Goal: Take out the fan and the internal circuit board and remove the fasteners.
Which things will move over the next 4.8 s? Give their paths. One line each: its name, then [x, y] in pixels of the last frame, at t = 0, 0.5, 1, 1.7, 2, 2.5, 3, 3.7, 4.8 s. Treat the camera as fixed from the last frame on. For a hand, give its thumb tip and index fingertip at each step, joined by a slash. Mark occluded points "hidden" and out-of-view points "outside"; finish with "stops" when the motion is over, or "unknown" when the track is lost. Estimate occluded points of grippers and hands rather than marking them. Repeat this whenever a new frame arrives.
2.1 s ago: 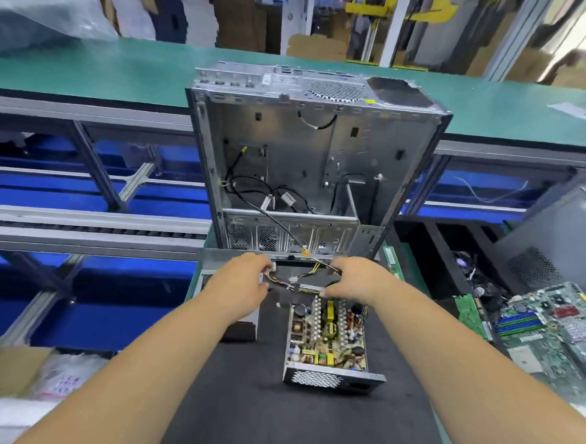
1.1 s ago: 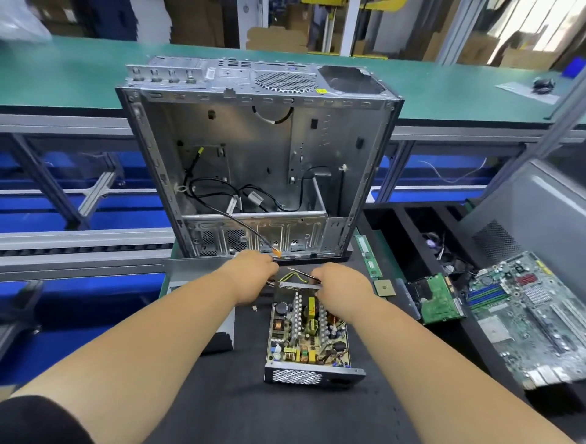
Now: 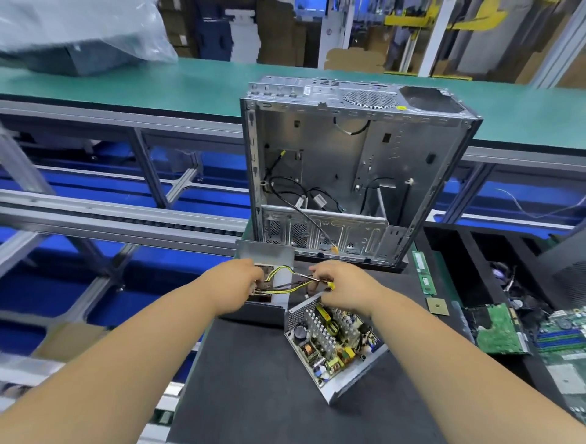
open power supply tray with circuit board: [333, 344] [336, 339] [336, 339] [356, 346] stops
yellow and black screwdriver: [328, 284] [387, 285] [396, 316] [393, 283] [393, 286] [411, 282] [412, 280] [396, 294] [383, 300]
yellow and black wire bundle: [277, 282] [327, 280] [299, 284] stops
left hand: [248, 284]/[259, 286] [320, 289]/[309, 294] [323, 290]/[313, 291] [329, 312]/[330, 265] [345, 294]/[347, 273] [382, 320]/[372, 309] [367, 303]/[353, 306] [359, 312]/[361, 303] [360, 312]/[360, 309]
right hand: [328, 298]/[314, 295] [385, 294]/[386, 296] [386, 334]/[396, 334] [389, 295]/[394, 284] [396, 297]/[386, 274] [414, 285]/[417, 276] [418, 287]/[422, 282] [392, 285]/[397, 283] [378, 296]/[380, 291]

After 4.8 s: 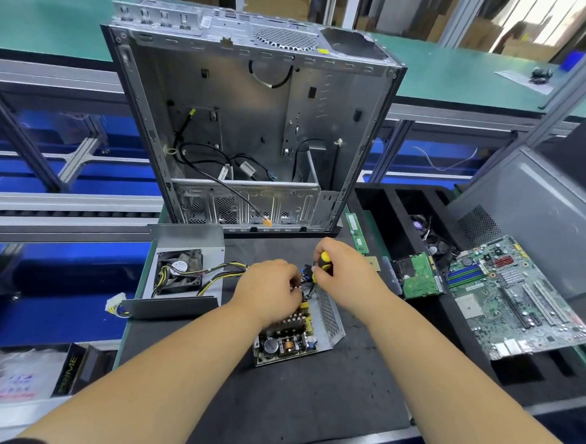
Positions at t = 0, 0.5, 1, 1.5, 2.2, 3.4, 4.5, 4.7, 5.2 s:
left hand: [299, 285]/[298, 281] [298, 286]/[296, 283] [296, 285]/[312, 274] [296, 285]/[314, 274] [294, 283]/[296, 282] [297, 303]/[298, 284] [296, 302]/[305, 277] stops
right hand: [315, 267]/[317, 262] [321, 269]/[311, 264] [322, 270]/[315, 266] [323, 270]/[317, 266] [314, 261]/[324, 261] [313, 258]/[321, 254] [302, 252]/[315, 253] [307, 257]/[315, 253] [306, 259]/[316, 251]

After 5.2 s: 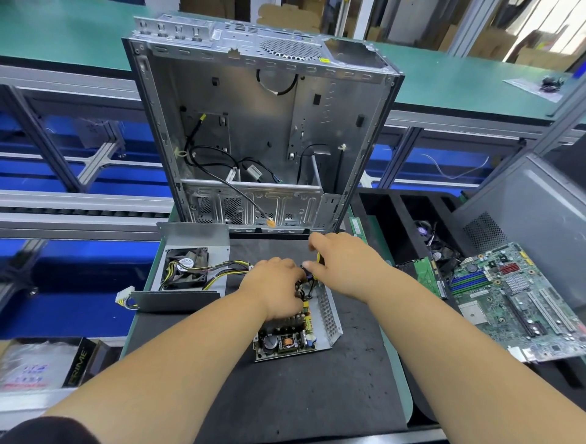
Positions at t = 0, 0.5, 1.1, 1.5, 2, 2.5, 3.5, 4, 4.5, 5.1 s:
right hand: [306, 258]/[316, 251] [316, 263]/[315, 257] [311, 259]/[318, 252] [311, 266]/[307, 258] [310, 258]/[314, 248] [306, 256]/[320, 256] [315, 260]/[315, 255] [312, 256]/[316, 252] [306, 253]/[325, 256] [305, 254]/[323, 256]

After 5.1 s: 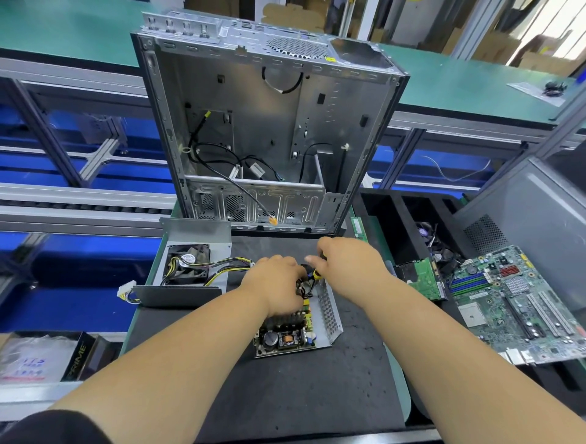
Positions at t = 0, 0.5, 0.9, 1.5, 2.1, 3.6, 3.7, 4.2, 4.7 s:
right hand: [307, 252]/[324, 255] [320, 259]/[320, 252] [308, 251]/[313, 247] [319, 262]/[309, 260] [313, 260]/[315, 249] [320, 258]/[317, 250] stops

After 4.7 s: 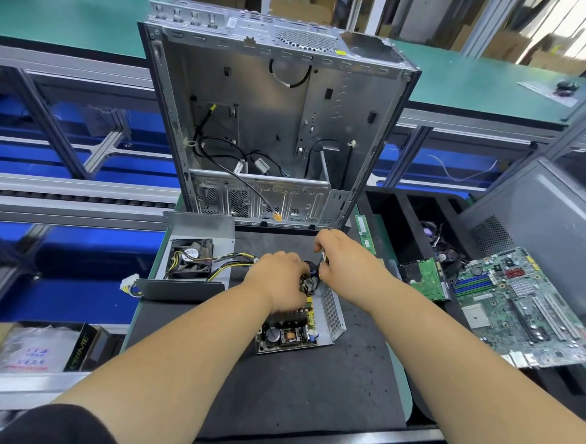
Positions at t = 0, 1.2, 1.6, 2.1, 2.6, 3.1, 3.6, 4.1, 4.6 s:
yellow and black screwdriver: [321, 268] [350, 246] [362, 240] [346, 258] [343, 258] [329, 243] [316, 242] [318, 237] [322, 243]
left hand: [302, 293]/[308, 273] [313, 262]/[307, 261] [314, 266]/[307, 270] [315, 265]/[315, 272] [310, 255]/[314, 259] [296, 251]/[302, 253] [293, 254]/[302, 251] [308, 259]/[305, 254] [308, 258]/[309, 252]
right hand: [325, 260]/[317, 248] [357, 226]/[358, 227] [349, 239]/[346, 232] [332, 259]/[330, 256] [330, 260]/[329, 258] [312, 251]/[313, 250] [305, 263]/[305, 258] [310, 251]/[306, 247] [308, 249]/[316, 250]

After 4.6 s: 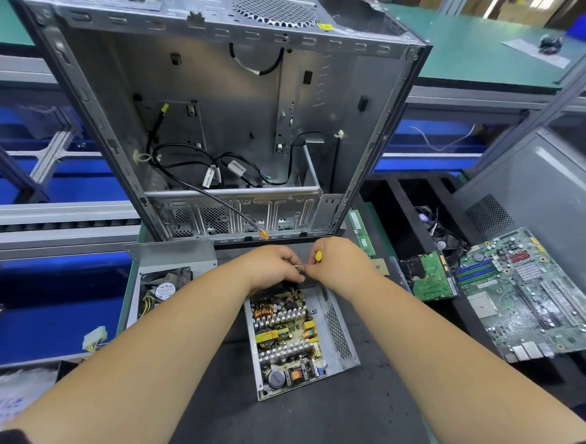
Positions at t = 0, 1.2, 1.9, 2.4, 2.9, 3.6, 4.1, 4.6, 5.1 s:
yellow and black screwdriver: [319, 256] [322, 251] [373, 270] [369, 256] [375, 347] [356, 353] [356, 354] [348, 369] [348, 357]
left hand: [305, 277]/[305, 269] [299, 272]/[304, 265] [299, 263]/[304, 251] [281, 294]/[290, 279] [313, 373]/[317, 330] [325, 373]/[308, 329] [326, 372]/[308, 329] [327, 371]/[307, 335] [324, 371]/[305, 334]
right hand: [303, 265]/[313, 266] [313, 254]/[310, 252] [354, 273]/[363, 281] [366, 250]/[365, 244] [371, 330]/[372, 332] [347, 350]/[350, 342] [345, 353]/[351, 346] [331, 367]/[348, 353] [348, 352]/[335, 347]

